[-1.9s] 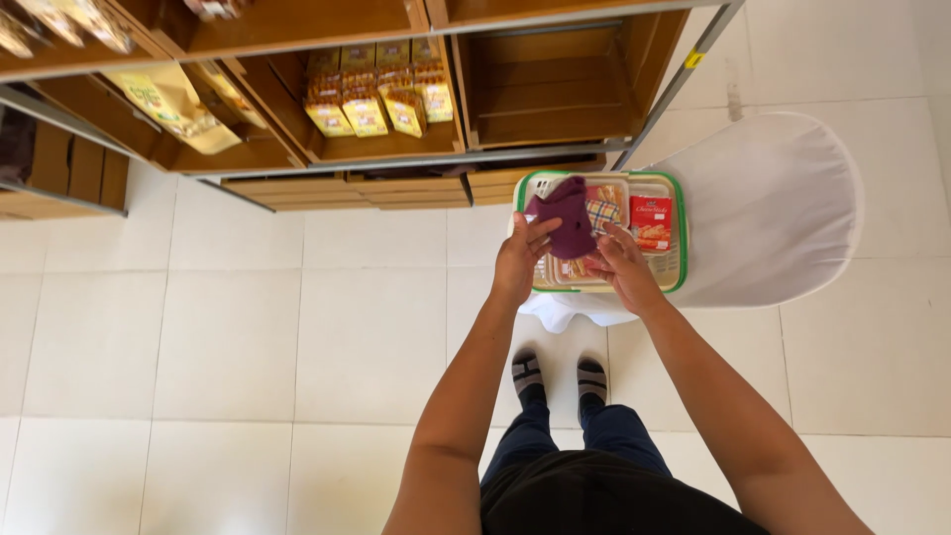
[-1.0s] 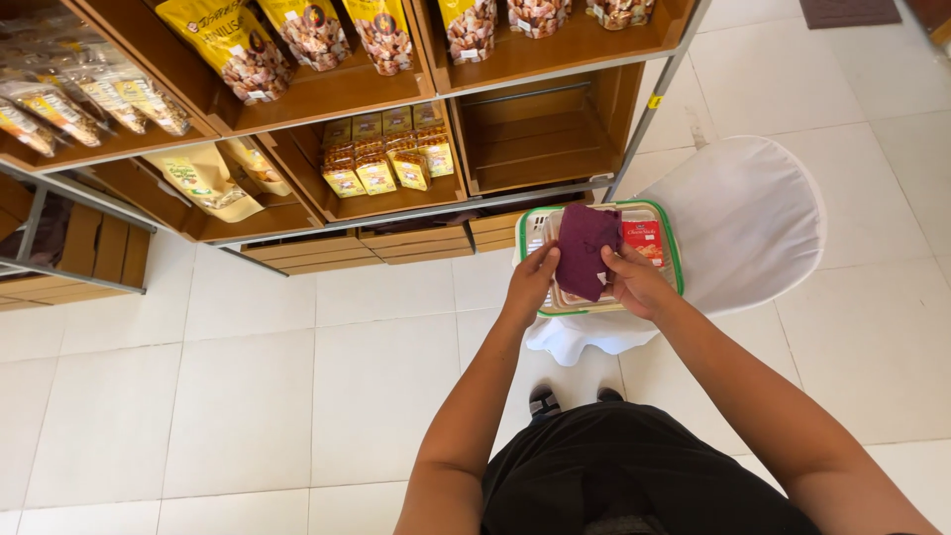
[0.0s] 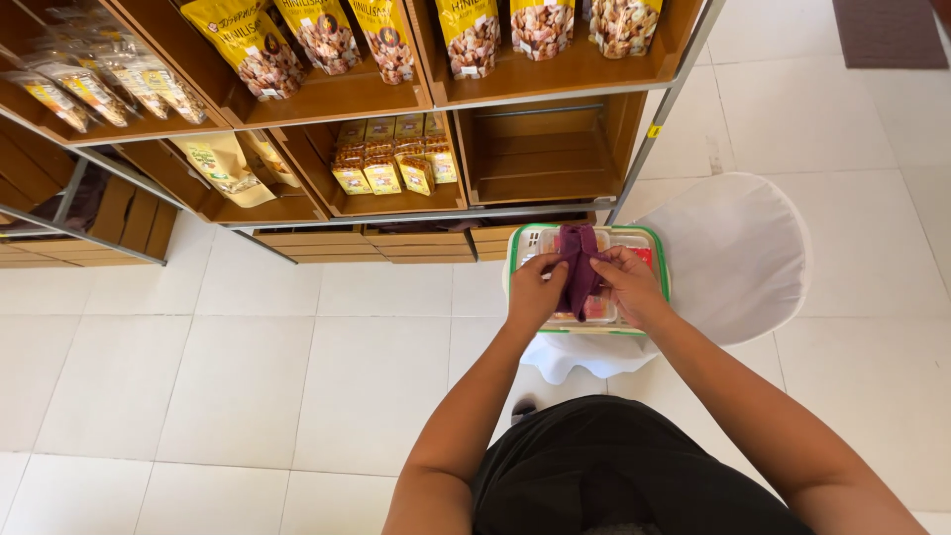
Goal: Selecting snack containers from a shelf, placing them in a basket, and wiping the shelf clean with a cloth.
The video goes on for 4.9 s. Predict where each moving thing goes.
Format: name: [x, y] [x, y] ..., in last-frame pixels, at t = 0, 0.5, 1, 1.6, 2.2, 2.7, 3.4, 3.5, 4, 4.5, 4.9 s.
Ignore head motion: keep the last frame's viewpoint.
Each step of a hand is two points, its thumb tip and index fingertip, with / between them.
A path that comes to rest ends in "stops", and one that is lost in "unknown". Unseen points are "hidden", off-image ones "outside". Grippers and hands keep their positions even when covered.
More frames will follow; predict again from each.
purple cloth: [578, 267] [582, 267] [601, 278] [549, 266] [531, 224] [567, 212] [576, 187] [565, 183] [559, 169] [528, 165] [570, 146]
left hand: [567, 266]/[563, 260] [556, 256]/[562, 255] [565, 275]/[564, 267] [545, 274]/[560, 241] [515, 204]/[512, 188] [564, 222]/[560, 189] [557, 190]/[570, 174] [547, 194]/[562, 172] [572, 178]/[569, 174] [538, 182]/[533, 168] [562, 158]/[564, 142]
right hand: [591, 258]/[600, 258] [642, 257]/[645, 241] [618, 274]/[608, 264] [554, 263]/[548, 263] [540, 235]/[566, 226] [576, 213]/[575, 209] [574, 192]/[578, 184] [584, 188]/[589, 179] [604, 171]/[614, 168] [603, 172]/[605, 171] [621, 160]/[620, 160]

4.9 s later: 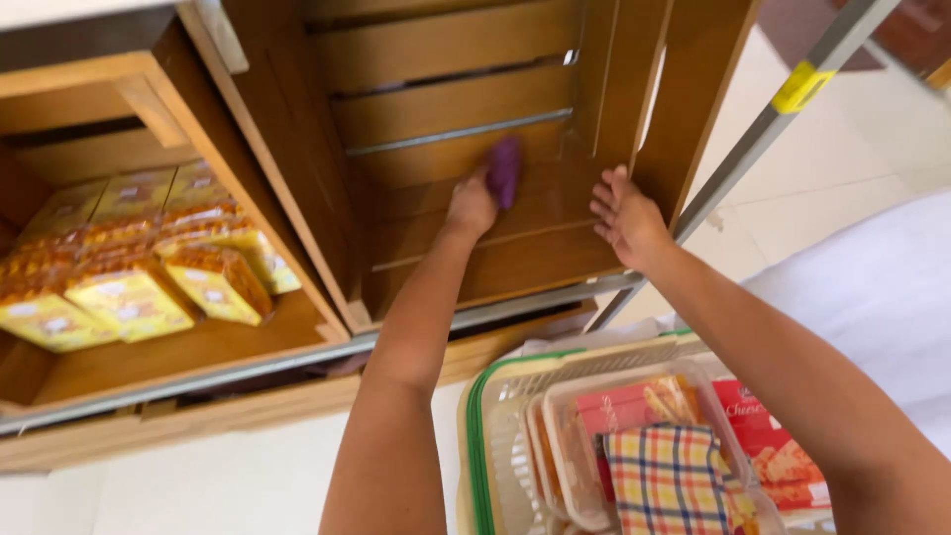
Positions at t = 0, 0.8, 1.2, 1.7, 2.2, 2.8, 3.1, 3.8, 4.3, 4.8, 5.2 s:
purple cloth: [502, 172] [570, 154] [569, 162] [430, 253] [350, 288] [323, 230] [380, 201] [437, 55] [506, 113] [594, 66] outside
left hand: [493, 195]/[490, 168] [566, 182]/[574, 153] [566, 167]/[570, 151] [420, 286]/[438, 263] [369, 317]/[370, 313] [349, 234]/[357, 233] [379, 206]/[387, 202] [451, 86]/[446, 55] [489, 113]/[503, 106] [596, 101]/[599, 49] [586, 35]/outside
right hand: [625, 167]/[610, 173] [641, 169]/[608, 183] [649, 187]/[610, 205] [546, 229]/[513, 257] [419, 257]/[405, 287] [415, 195]/[404, 226] [466, 159]/[460, 190] [572, 96]/[587, 94] [610, 106]/[612, 101] [633, 109]/[624, 104] [642, 105]/[612, 110]

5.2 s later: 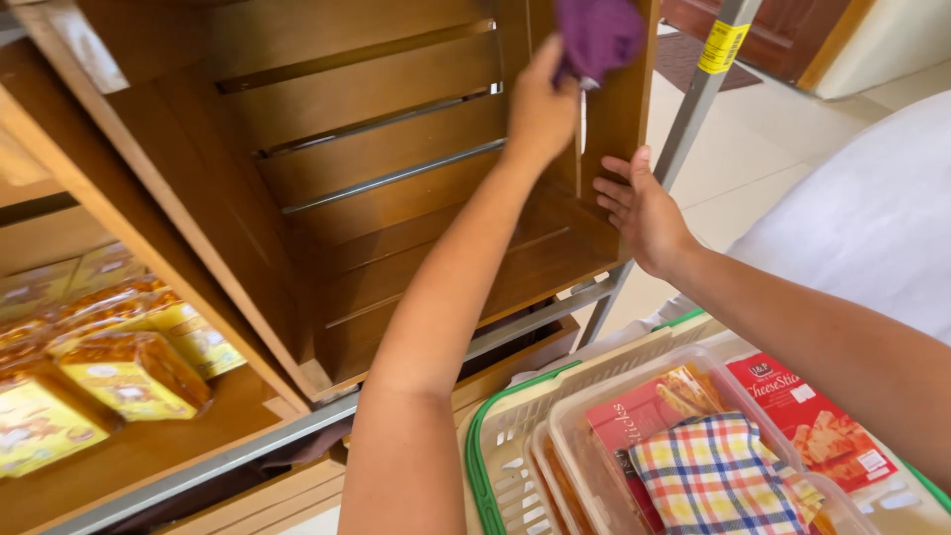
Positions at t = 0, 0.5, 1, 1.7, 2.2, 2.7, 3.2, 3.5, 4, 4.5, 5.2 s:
purple cloth: [597, 36] [559, 228] [436, 347] [263, 443] [264, 125] [581, 224] [346, 398] [418, 451] hidden hidden hidden
left hand: [568, 81]/[577, 26] [540, 251]/[564, 214] [412, 350]/[447, 345] [250, 412]/[287, 375] [368, 168]/[363, 124] [566, 291]/[562, 245] [373, 446]/[366, 413] [415, 488]/[421, 443] outside unknown
right hand: [651, 142]/[607, 151] [640, 174]/[614, 226] [541, 224]/[523, 266] [317, 244]/[314, 280] [539, 46]/[517, 60] [646, 257]/[605, 261] [605, 327]/[562, 331] [703, 436]/[648, 428] outside outside unknown

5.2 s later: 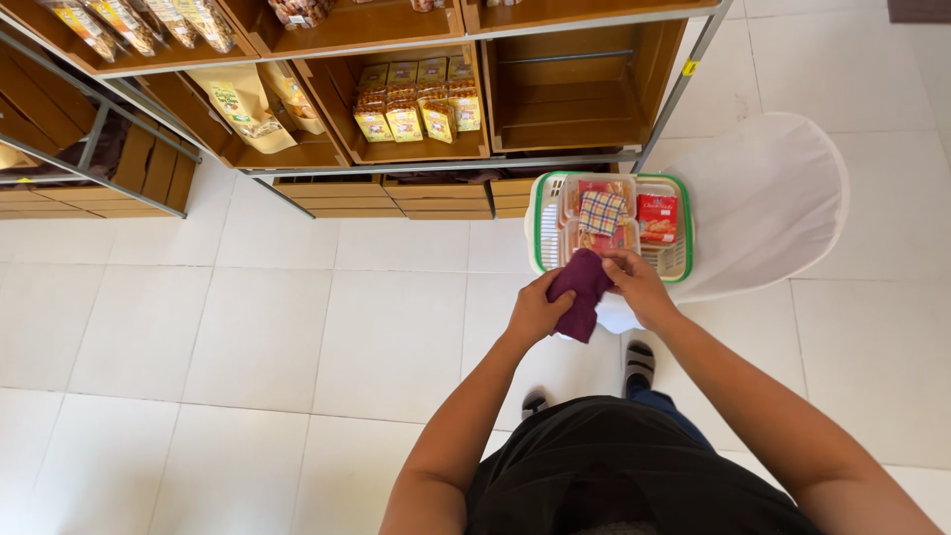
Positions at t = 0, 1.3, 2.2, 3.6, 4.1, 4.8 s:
purple cloth: [580, 293] [665, 223] [688, 219] stops
plaid cloth: [600, 213] [613, 216] [575, 253] [632, 227] [622, 211] [611, 238]
clear CheeseSticks tub with red label: [602, 244] [602, 244] [615, 258] [649, 229] [666, 228] [660, 221]
left hand: [577, 295]/[567, 272] [604, 237]/[583, 228] [553, 240]/[555, 231] [604, 237]/[626, 218] [600, 222]/[615, 203] [594, 256]/[611, 242]
right hand: [604, 260]/[601, 254] [676, 234]/[682, 223] [634, 269]/[646, 273] [687, 247]/[684, 228] [709, 251]/[701, 220] [710, 241]/[705, 219]

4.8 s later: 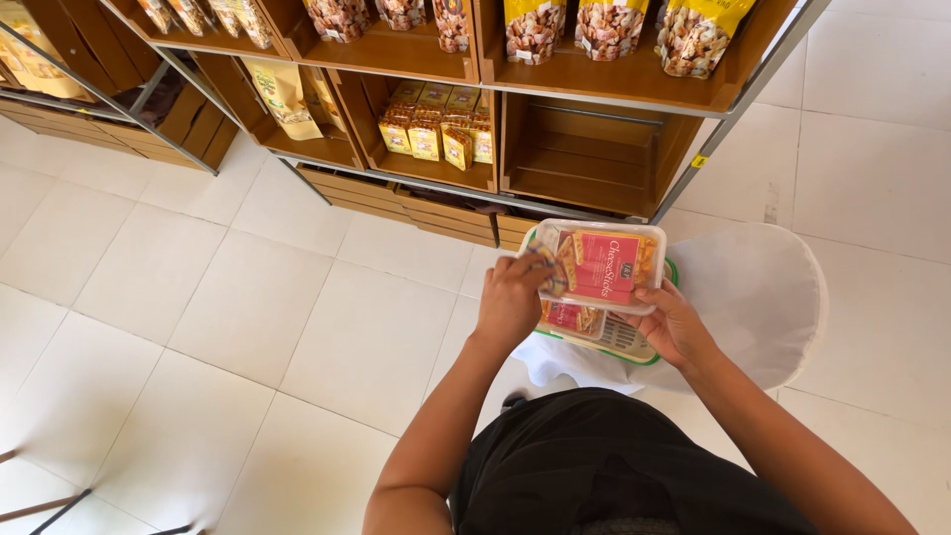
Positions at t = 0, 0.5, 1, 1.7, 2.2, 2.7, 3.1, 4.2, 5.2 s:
plaid cloth: [545, 269] [546, 288] [545, 277] [618, 256] [639, 299] [573, 279] [566, 272] [513, 258] [555, 257]
clear CheeseSticks tub with red label: [597, 266] [570, 267] [574, 278] [590, 282] [607, 256] [607, 256] [612, 254] [590, 258] [612, 308]
left hand: [534, 283]/[552, 275] [531, 304]/[556, 292] [529, 281]/[551, 281] [590, 257]/[623, 255] [604, 297]/[634, 302] [567, 286]/[591, 290] [547, 282]/[575, 280] [528, 257]/[529, 252] [584, 260]/[579, 257]
right hand: [634, 292]/[637, 273] [607, 289]/[607, 273] [604, 301]/[605, 284] [625, 297]/[623, 280] [657, 272]/[642, 271] [653, 275]/[626, 280] [659, 280]/[624, 281] [633, 265]/[619, 259] [631, 314]/[620, 284]

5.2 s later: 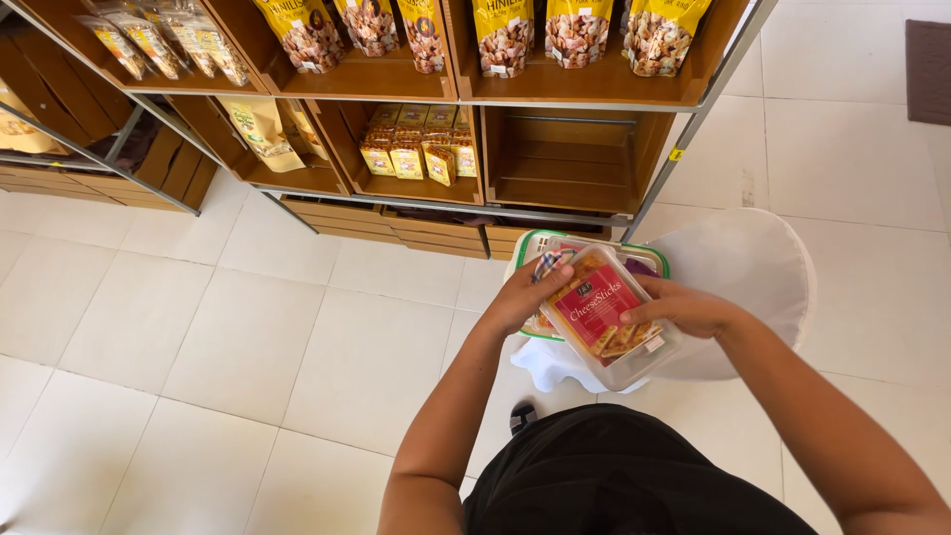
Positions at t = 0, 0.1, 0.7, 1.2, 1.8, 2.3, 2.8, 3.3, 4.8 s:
plaid cloth: [545, 269] [543, 267] [483, 270] [481, 267] [538, 265] [522, 283] [464, 288] [525, 334] [470, 243]
clear CheeseSticks tub with red label: [606, 314] [607, 313] [555, 257] [560, 265] [587, 319] [583, 328] [534, 261] [586, 298] [532, 267]
left hand: [574, 270]/[569, 266] [566, 274]/[562, 273] [494, 260]/[500, 258] [482, 262]/[481, 249] [548, 256]/[553, 258] [540, 299]/[548, 280] [486, 284]/[478, 268] [483, 312]/[537, 289] [464, 235]/[469, 225]
right hand: [626, 318]/[612, 289] [626, 304]/[610, 280] [608, 284]/[597, 262] [584, 281]/[592, 264] [614, 279]/[610, 279] [545, 276]/[564, 271] [608, 287]/[569, 278] [611, 287]/[602, 287] [547, 253]/[554, 258]

